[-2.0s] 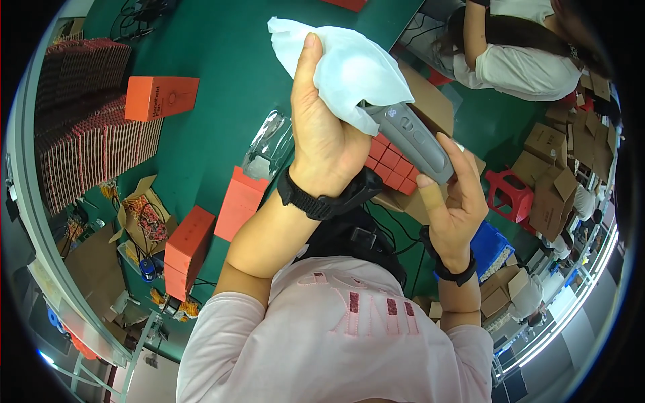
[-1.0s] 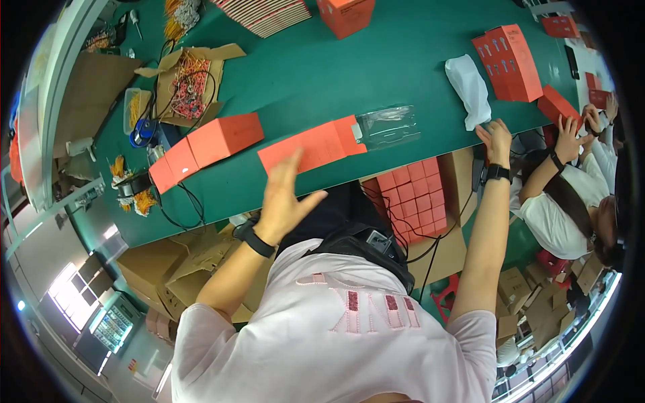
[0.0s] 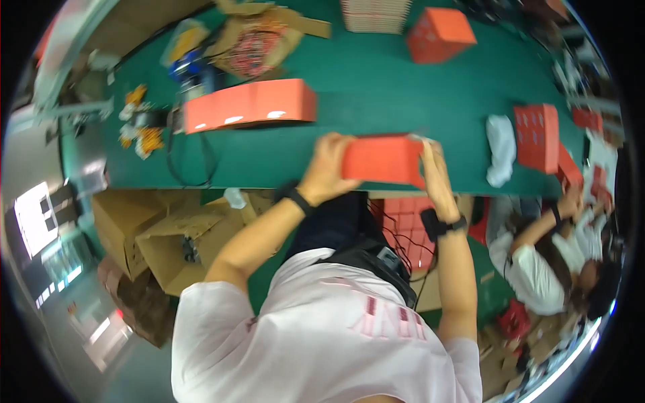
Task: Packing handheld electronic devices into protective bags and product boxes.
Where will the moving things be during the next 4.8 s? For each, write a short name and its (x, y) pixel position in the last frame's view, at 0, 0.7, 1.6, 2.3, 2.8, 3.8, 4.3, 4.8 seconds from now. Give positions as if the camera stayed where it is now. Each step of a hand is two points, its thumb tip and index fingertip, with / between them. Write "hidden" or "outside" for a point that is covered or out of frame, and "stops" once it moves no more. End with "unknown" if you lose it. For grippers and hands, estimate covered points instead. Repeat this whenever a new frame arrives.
red product box: (383, 160) (425, 104) (348, 51) (332, 62) stops
red product box: (284, 101) (284, 101) (318, 182) (367, 159) (382, 147) (390, 146) stops
left hand: (357, 175)/(349, 137) (384, 165)/(341, 104) (268, 179)/(280, 169) (332, 159)/(332, 152) (403, 171)/(344, 129) (379, 167)/(386, 120) (374, 170)/(394, 142) (369, 176)/(368, 152)
right hand: (418, 143)/(416, 137) (466, 83)/(469, 59) (378, 63)/(385, 67) (371, 192)/(390, 124) (394, 169)/(408, 164) (401, 153)/(407, 129) (423, 164)/(422, 149) (408, 167)/(413, 163)

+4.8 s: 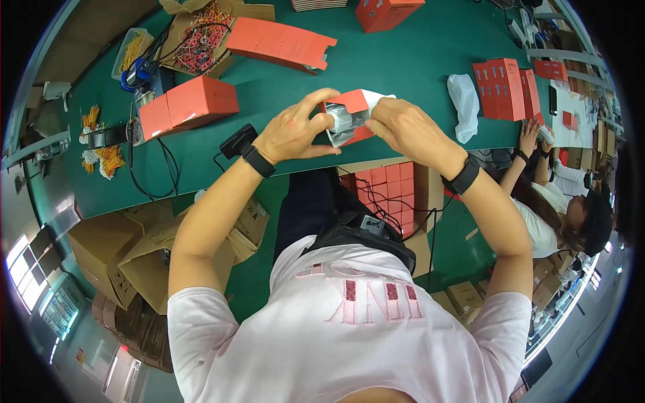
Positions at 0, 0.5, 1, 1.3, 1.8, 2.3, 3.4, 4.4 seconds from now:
red product box: (349, 117) (377, 108) (391, 125) (359, 130) (330, 115) (328, 111) (326, 118) (302, 157)
clear plastic tray: (345, 121) (383, 111) (386, 114) (387, 116) (389, 118) (410, 110) (416, 126) (416, 126)
white protective bag: hidden hidden hidden hidden (376, 119) (381, 115) (402, 119) (413, 164)
left hand: (334, 148)/(329, 124) (365, 143)/(348, 117) (392, 156)/(408, 141) (365, 156)/(389, 133) (355, 138)/(357, 107) (363, 131)/(370, 102) (354, 131)/(366, 99) (332, 132)/(348, 128)
right hand: (373, 131)/(378, 126) (371, 133)/(388, 118) (398, 142)/(396, 137) (374, 141)/(373, 145) (403, 121)/(406, 112) (393, 119)/(394, 117) (418, 114)/(426, 112) (461, 198)/(474, 182)

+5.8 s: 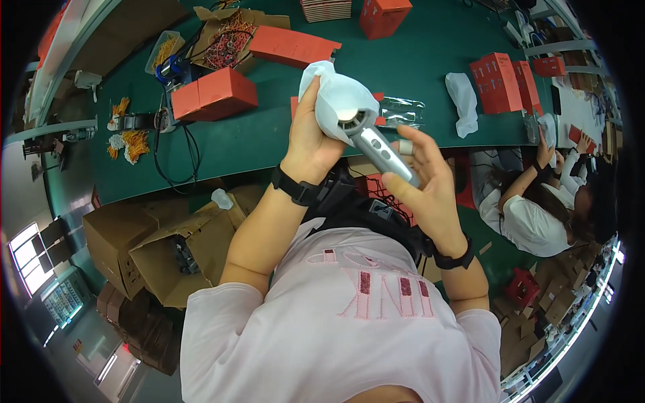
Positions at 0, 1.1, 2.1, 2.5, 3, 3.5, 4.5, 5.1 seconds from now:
white protective bag: (338, 99) hidden (377, 95) (384, 97) (374, 95) (379, 98) (398, 114) (389, 140)
gray handheld fan: (373, 143) (381, 159) (382, 164) (385, 163) (387, 152) (387, 156) hidden hidden
right hand: (385, 175)/(394, 136) (392, 191)/(382, 151) (381, 197)/(381, 149) (384, 194)/(384, 150) (395, 179)/(397, 138) (379, 194)/(393, 142) (417, 149)/(445, 126) (436, 175)/(432, 167)

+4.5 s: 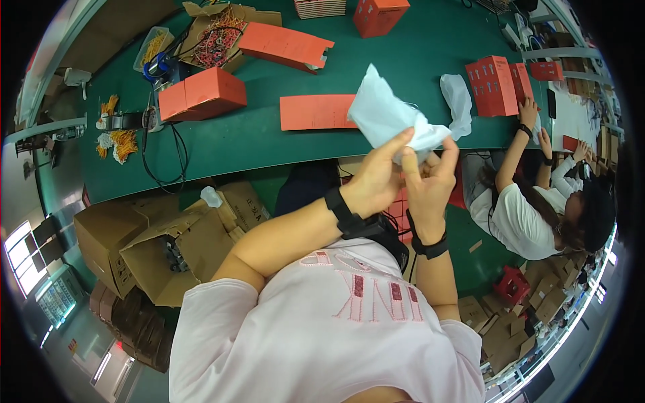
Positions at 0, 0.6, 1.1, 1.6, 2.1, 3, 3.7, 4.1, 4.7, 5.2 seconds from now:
red product box: (319, 112) (319, 112) (319, 112) (324, 108) (323, 107) (352, 102) (363, 112) (376, 112) (372, 104) (373, 107)
clear plastic tray: (411, 109) (411, 109) (411, 109) (411, 109) (411, 109) (369, 109) (375, 115) (376, 114) (371, 100) (379, 109)
white protective bag: (391, 119) (380, 144) (416, 136) (385, 118) (380, 114) (365, 115) (369, 114) (372, 115) (369, 102) hidden
left hand: (403, 129)/(417, 131) (383, 137)/(393, 139) (410, 181)/(409, 142) (358, 129)/(351, 97) (357, 128)/(351, 95) (361, 129)/(346, 89) (361, 139)/(366, 95) (359, 139)/(374, 88) (364, 114)/(363, 83) (369, 120)/(384, 96)
right hand: (409, 156)/(439, 133) (428, 181)/(423, 173) (412, 163)/(421, 140) (412, 135)/(396, 112) (402, 118)/(416, 106) (376, 126)/(397, 89) (396, 126)/(390, 110) (408, 146)/(413, 132) (380, 122)/(393, 103) (382, 135)/(385, 122)

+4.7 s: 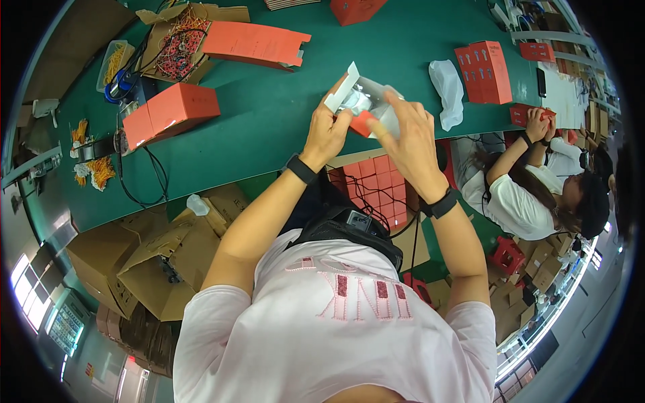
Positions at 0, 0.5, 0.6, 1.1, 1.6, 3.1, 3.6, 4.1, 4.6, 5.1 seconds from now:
red product box: (360, 106) (361, 109) (363, 107) (364, 114) (365, 116) outside outside stops
clear plastic tray: (359, 102) (368, 113) (371, 113) hidden hidden hidden hidden hidden hidden hidden
red product box: (182, 107) (182, 107) (182, 107) (182, 107) (182, 107) (182, 107) (182, 107) (236, 95) (322, 127) (338, 130)
left hand: (350, 114)/(347, 79) (357, 123)/(373, 95) (357, 123)/(373, 97) (358, 123)/(370, 97) (369, 146)/(358, 93) outside/(329, 8) (372, 68)/(350, 47) (274, 178)/(241, 158) (349, 145)/(293, 101) (348, 154)/(330, 100)
right hand: (369, 125)/(383, 101) (373, 138)/(375, 124) (376, 138)/(372, 127) (381, 112)/(408, 90) (367, 123)/(374, 100) outside/(471, 1) outside (253, 74)/(259, 66) (382, 125)/(396, 97) (349, 130)/(359, 113)

